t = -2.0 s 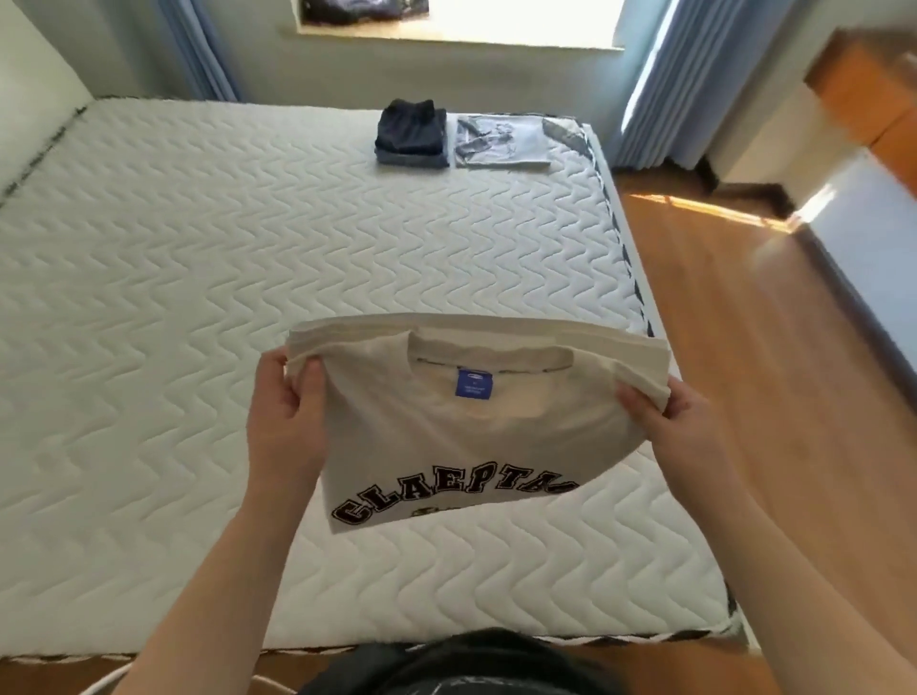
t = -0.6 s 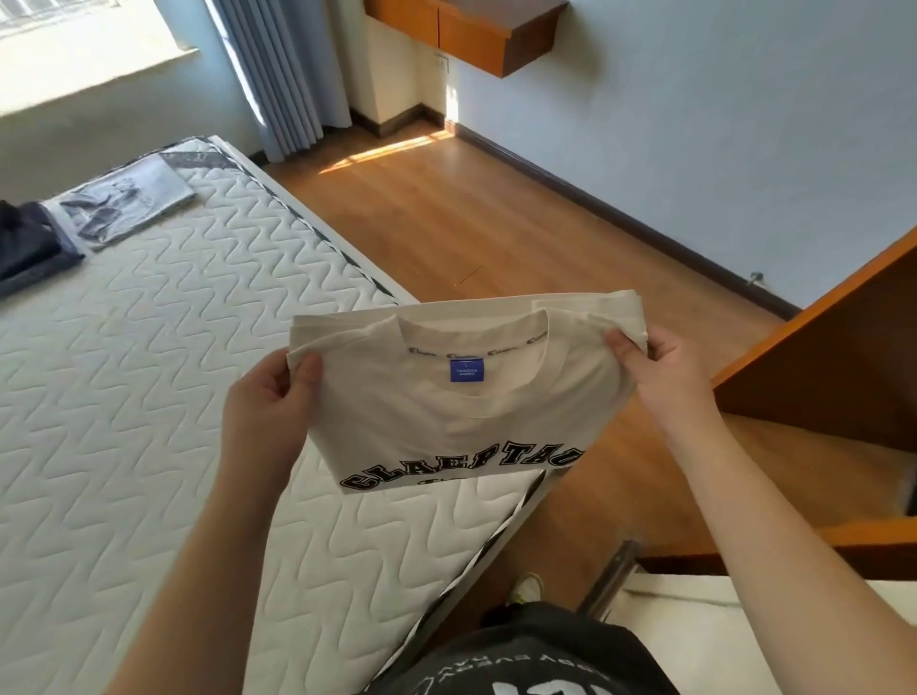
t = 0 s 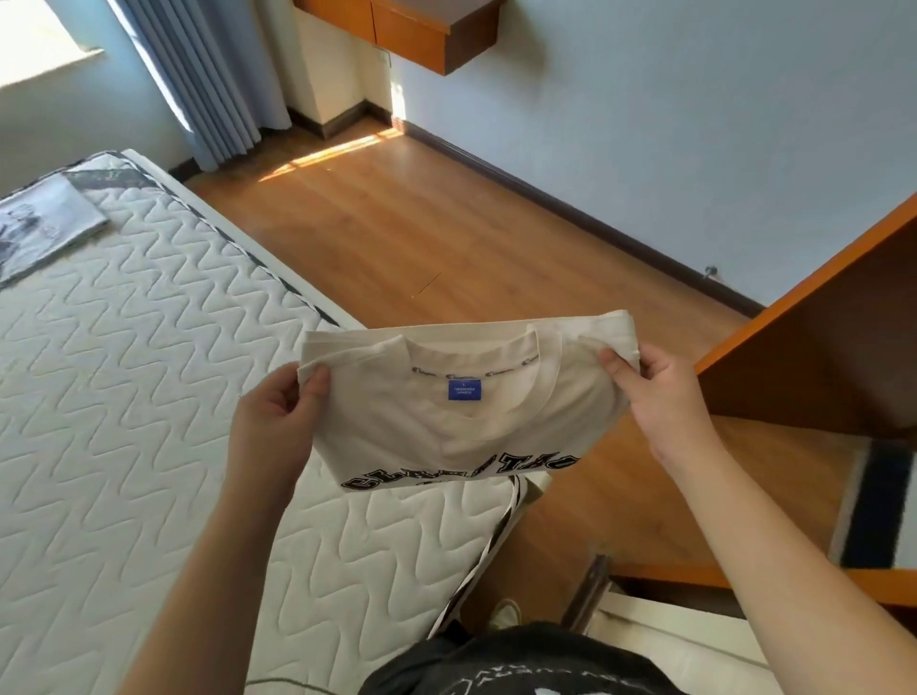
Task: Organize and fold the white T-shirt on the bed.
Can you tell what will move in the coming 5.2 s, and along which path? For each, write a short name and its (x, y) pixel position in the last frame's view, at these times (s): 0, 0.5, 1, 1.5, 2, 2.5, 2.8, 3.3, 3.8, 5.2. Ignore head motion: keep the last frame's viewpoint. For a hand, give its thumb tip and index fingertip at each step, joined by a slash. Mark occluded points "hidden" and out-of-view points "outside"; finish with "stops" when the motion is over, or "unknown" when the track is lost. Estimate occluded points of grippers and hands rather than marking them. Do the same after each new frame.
white T-shirt with black lettering: (466, 423) (512, 358) (606, 236) (631, 170) (570, 152) (446, 93) (410, 69) (356, 10) (265, 16) outside
left hand: (322, 368)/(335, 378) (398, 282)/(406, 302) (517, 201)/(517, 227) (553, 146)/(548, 171) (478, 131)/(477, 150) (355, 76)/(360, 97) (322, 42)/(326, 58) outside/(284, 3) (184, 8)/(193, 16) outside
right hand: (598, 345)/(590, 345) (646, 286)/(636, 287) (678, 187)/(670, 191) (680, 123)/(670, 135) (607, 78)/(598, 91) (491, 17)/(480, 40) (445, 8)/(437, 18) outside outside outside

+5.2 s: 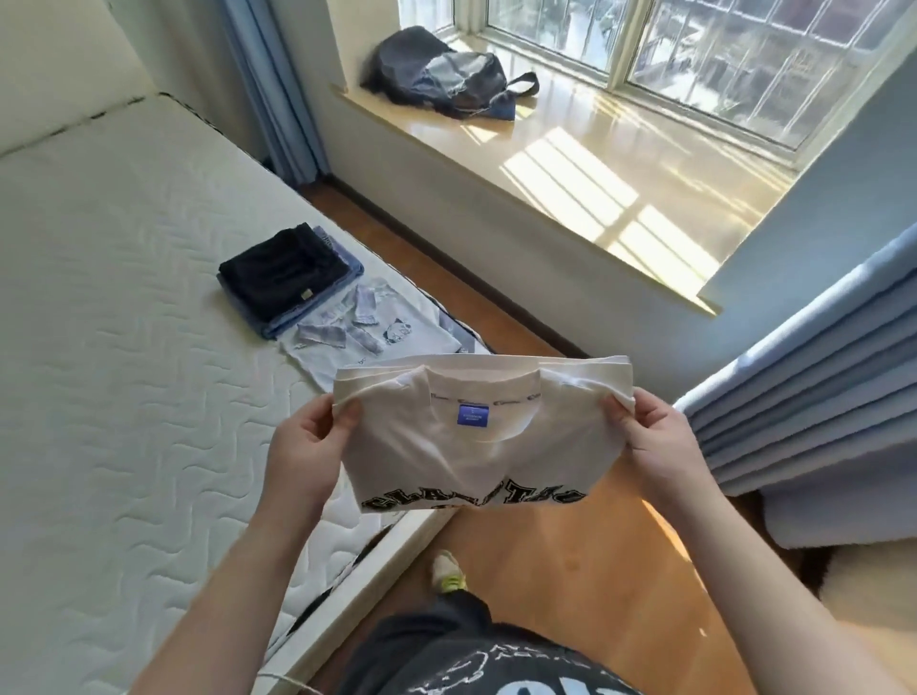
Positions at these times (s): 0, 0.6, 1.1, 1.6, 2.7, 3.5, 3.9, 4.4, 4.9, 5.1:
white T-shirt with black lettering: (477, 449) (457, 340) (442, 312) (393, 323) (375, 361) (366, 348) (374, 352) stops
left hand: (357, 398)/(367, 392) (355, 319)/(361, 321) (357, 320)/(362, 325) (311, 345)/(316, 336) (279, 347)/(283, 356) (341, 404)/(338, 406) (351, 412)/(349, 429) (366, 412)/(361, 422) (351, 413)/(336, 418) (383, 371)/(363, 368)
right hand: (604, 394)/(591, 389) (535, 265)/(524, 264) (491, 233)/(483, 234) (436, 258)/(428, 255) (377, 282)/(376, 282) (424, 335)/(437, 332) (437, 341)/(450, 339) (437, 346)/(453, 344) (441, 340)/(450, 324) (403, 352)/(394, 337)

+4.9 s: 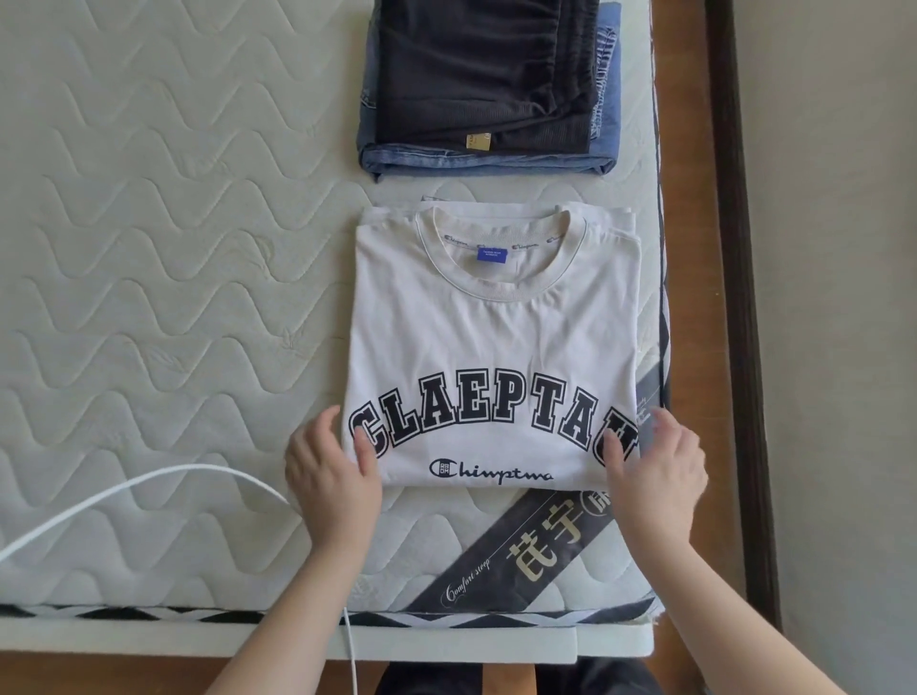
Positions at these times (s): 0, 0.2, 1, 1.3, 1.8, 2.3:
left hand: (359, 429)/(333, 415) (467, 403)/(446, 361) (445, 280)/(419, 239) (439, 262)/(421, 217) (441, 258)/(423, 207) (437, 381)/(421, 332)
right hand: (605, 435)/(650, 418) (524, 403)/(538, 356) (537, 265)/(564, 222) (524, 238)/(543, 198) (535, 238)/(549, 196) (528, 389)/(550, 341)

